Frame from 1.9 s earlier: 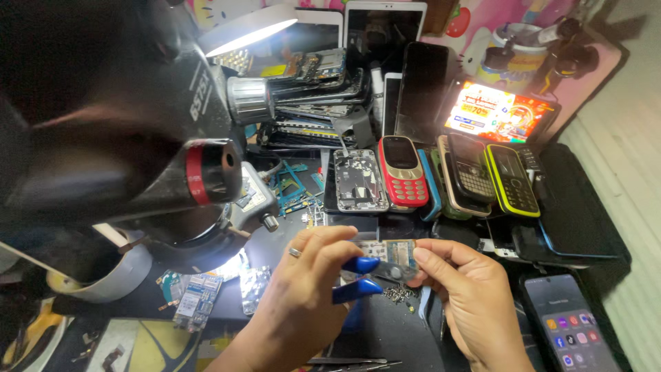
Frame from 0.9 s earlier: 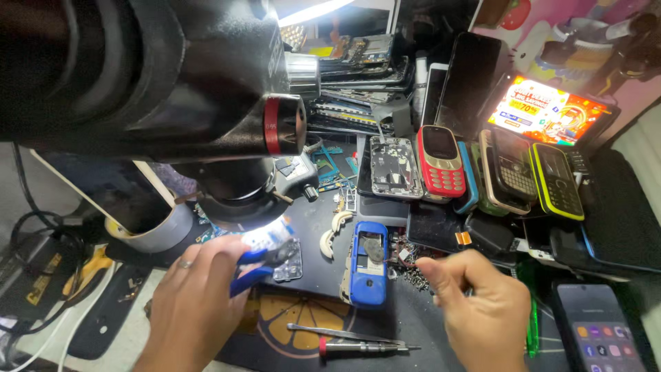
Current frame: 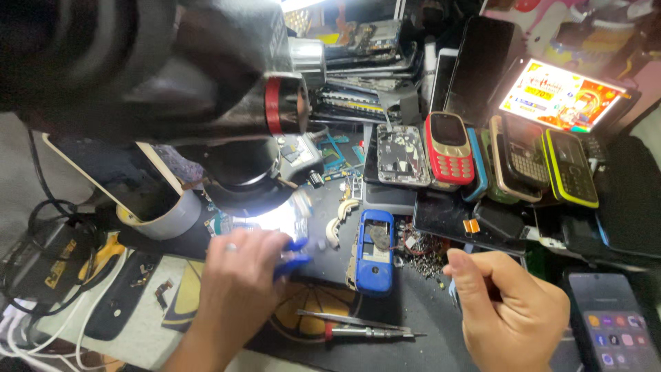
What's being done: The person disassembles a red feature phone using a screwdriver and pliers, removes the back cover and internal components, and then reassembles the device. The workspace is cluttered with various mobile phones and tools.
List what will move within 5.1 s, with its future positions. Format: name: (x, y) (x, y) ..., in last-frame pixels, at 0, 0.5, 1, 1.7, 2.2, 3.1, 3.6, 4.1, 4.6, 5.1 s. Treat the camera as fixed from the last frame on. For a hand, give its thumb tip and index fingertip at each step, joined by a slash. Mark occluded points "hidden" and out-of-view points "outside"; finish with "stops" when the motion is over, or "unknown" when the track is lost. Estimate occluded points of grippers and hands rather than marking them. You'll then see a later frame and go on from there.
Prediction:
blue-handled cutting pliers: (292, 256) (362, 323) (352, 233) (326, 218) (294, 201) (314, 207) stops
red-capped precision screwdriver: (369, 333) (369, 333) (369, 333) (369, 333) hidden hidden hidden (400, 288) (403, 272) (399, 265)
thin metal pry tool: (351, 320) (351, 320) (351, 320) (351, 320) hidden hidden (402, 296) (404, 269) (387, 255) (376, 248)
left hand: (291, 271)/(285, 240) (377, 335)/(357, 261) (355, 250)/(346, 219) (321, 250)/(319, 215) (315, 229)/(310, 191) (365, 307)/(347, 299) (375, 321)/(368, 316) (389, 289)/(382, 290) (401, 301)/(389, 283) (391, 291)/(378, 283)
right hand: (455, 252)/(455, 267) (392, 332)/(394, 320) (387, 322)/(388, 313) (386, 332)/(386, 325) (382, 338)/(387, 329) (391, 339)/(395, 337) (425, 296)/(426, 279) (435, 257)/(430, 245) (425, 257)/(420, 247) (428, 254)/(427, 249)

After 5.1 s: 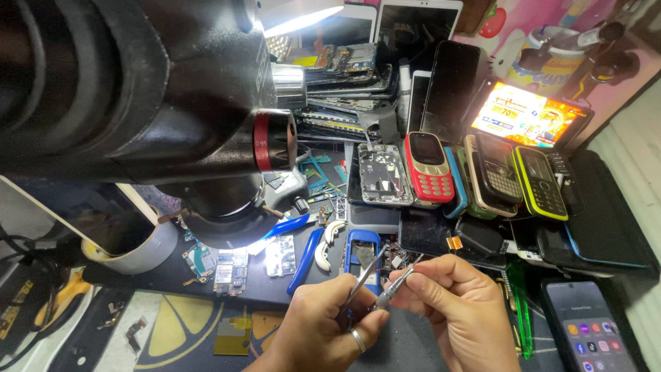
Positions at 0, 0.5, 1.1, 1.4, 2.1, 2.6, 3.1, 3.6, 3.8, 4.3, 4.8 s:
red-capped precision screwdriver: (390, 292) (393, 284) (450, 324) (436, 333) (401, 355) (380, 334) hidden hidden hidden hidden hidden
thin metal pry tool: (366, 275) (369, 273) (319, 310) (313, 258) (350, 246) stops
red feature phone: (430, 167) (430, 167) (430, 167) (430, 167) (430, 167) (430, 167) (430, 167) (426, 158) (428, 160) (360, 240) (390, 256)
left hand: (383, 318)/(369, 311) (381, 313)/(369, 298) (292, 327)/(304, 303) (285, 304)/(295, 274) outside/(364, 353) (349, 340)/(351, 328) unknown
right hand: (417, 277)/(416, 271) (435, 260)/(437, 244) (485, 253)/(460, 284) (367, 356)/(393, 359) (391, 330)/(398, 337) (417, 279)/(406, 285) (422, 251)/(436, 251) (429, 196)/(434, 166) (435, 190)/(439, 165) (381, 289)/(402, 271) (396, 290)/(415, 223)

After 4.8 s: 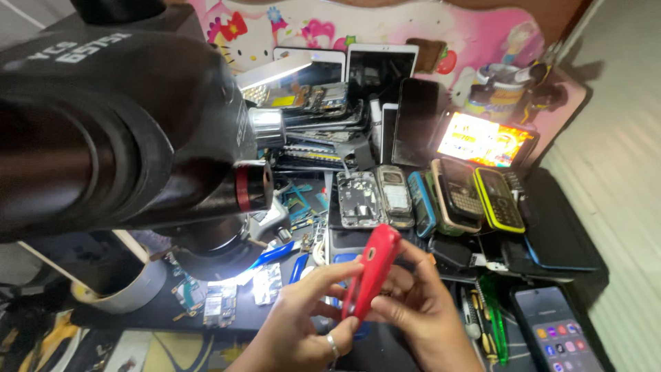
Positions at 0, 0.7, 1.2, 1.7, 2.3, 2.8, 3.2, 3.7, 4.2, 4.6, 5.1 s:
red feature phone: (373, 273) (383, 268) (385, 272) (385, 269) (389, 269) (388, 266) (392, 268) (398, 269) (399, 294) (367, 287) (378, 292)
left hand: (352, 324)/(359, 269) (351, 309)/(350, 269) (346, 301)/(342, 261) (346, 295)/(340, 268) (357, 311)/(354, 269) (355, 315)/(354, 271) (362, 315)/(365, 280) (356, 308)/(364, 290) (373, 320)/(367, 292) (353, 297)/(351, 274) (359, 304)/(363, 281)
right hand: (378, 303)/(391, 241) (391, 283)/(397, 236) (399, 274)/(407, 231) (406, 269)/(404, 236) (414, 258)/(404, 255) (395, 290)/(419, 245) (407, 273)/(431, 231) (424, 261)/(415, 232) (429, 265)/(394, 256) (373, 307)/(408, 254) (360, 326)/(374, 264)

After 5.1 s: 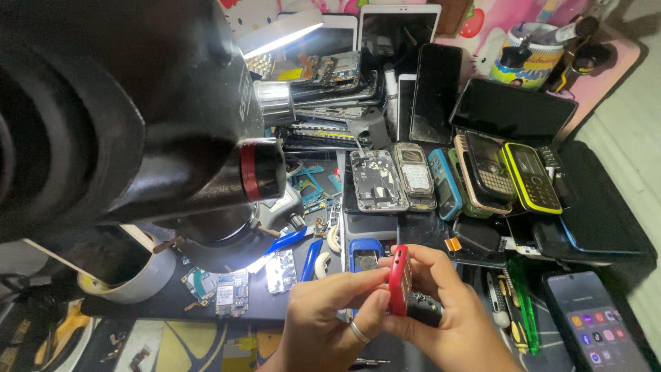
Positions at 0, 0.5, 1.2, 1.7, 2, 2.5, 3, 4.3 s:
red feature phone: (400, 281) (413, 284) (422, 290) (434, 266) (436, 259) (425, 255) (423, 256) (411, 284)
left hand: (383, 298)/(386, 273) (405, 300)/(406, 281) (417, 320)/(429, 275) (405, 313)/(446, 269) (404, 301)/(440, 264) (402, 287)/(431, 256) (412, 280)/(431, 250) (413, 301)/(434, 263)
right hand: (382, 320)/(396, 252) (391, 321)/(412, 256) (418, 328)/(408, 257) (536, 220)/(533, 215) (578, 132)/(593, 95) (556, 129)/(579, 97) (558, 123)/(583, 101) (425, 291)/(414, 243)

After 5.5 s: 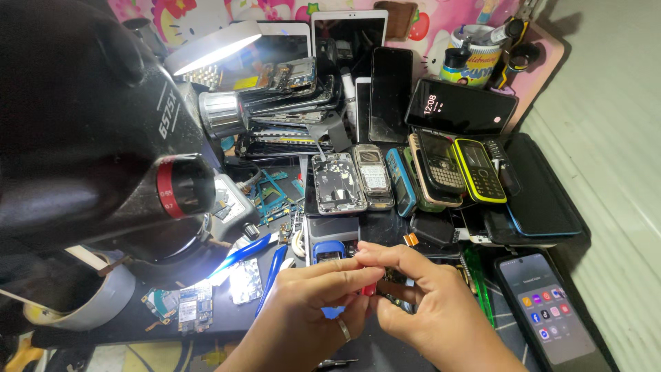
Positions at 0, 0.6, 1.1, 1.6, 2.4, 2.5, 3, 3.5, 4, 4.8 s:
red feature phone: (368, 287) (371, 290) (374, 278) (378, 279) (379, 278) (382, 269) (381, 273) (381, 271) (380, 271) (366, 259)
left hand: (363, 303)/(380, 273) (374, 310)/(383, 281) (376, 324)/(391, 291) (377, 308)/(387, 282) (371, 310)/(369, 286) (374, 315)/(372, 288) (373, 305)/(383, 288) (372, 297)/(379, 285) (373, 298)/(378, 285) (362, 291)/(364, 256)
right hand: (377, 302)/(363, 257) (379, 303)/(367, 268) (382, 307)/(368, 275) (380, 301)/(371, 262) (459, 212)/(454, 190) (499, 148)/(505, 127) (508, 112)/(512, 88) (501, 116)/(515, 89) (506, 115)/(514, 89) (383, 282)/(389, 238)

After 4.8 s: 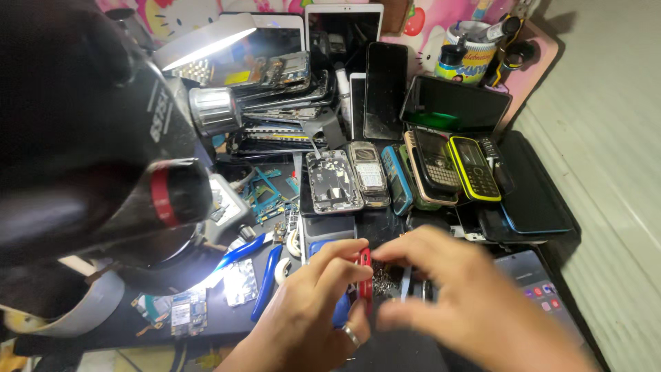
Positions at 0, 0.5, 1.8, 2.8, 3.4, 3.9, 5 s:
thin metal pry tool: (303, 244) (303, 244) (303, 244) hidden (295, 244) hidden outside
red feature phone: (364, 275) (359, 288) (431, 249) (386, 276) (368, 279) (386, 268) (404, 258)
blue phone housing: (328, 269) (328, 269) (328, 269) (336, 314) (329, 320) stops
left hand: (359, 308)/(362, 273) (359, 317)/(351, 274) (308, 322)/(314, 313) (303, 277)/(301, 274) (306, 279)/(303, 279) (307, 273)/(302, 250) (376, 331)/(374, 327)
right hand: (381, 300)/(388, 253) (362, 319)/(362, 256) (452, 255)/(477, 212) (391, 286)/(418, 235) (375, 287)/(399, 238) (398, 271)/(422, 227) (424, 250)/(444, 222)

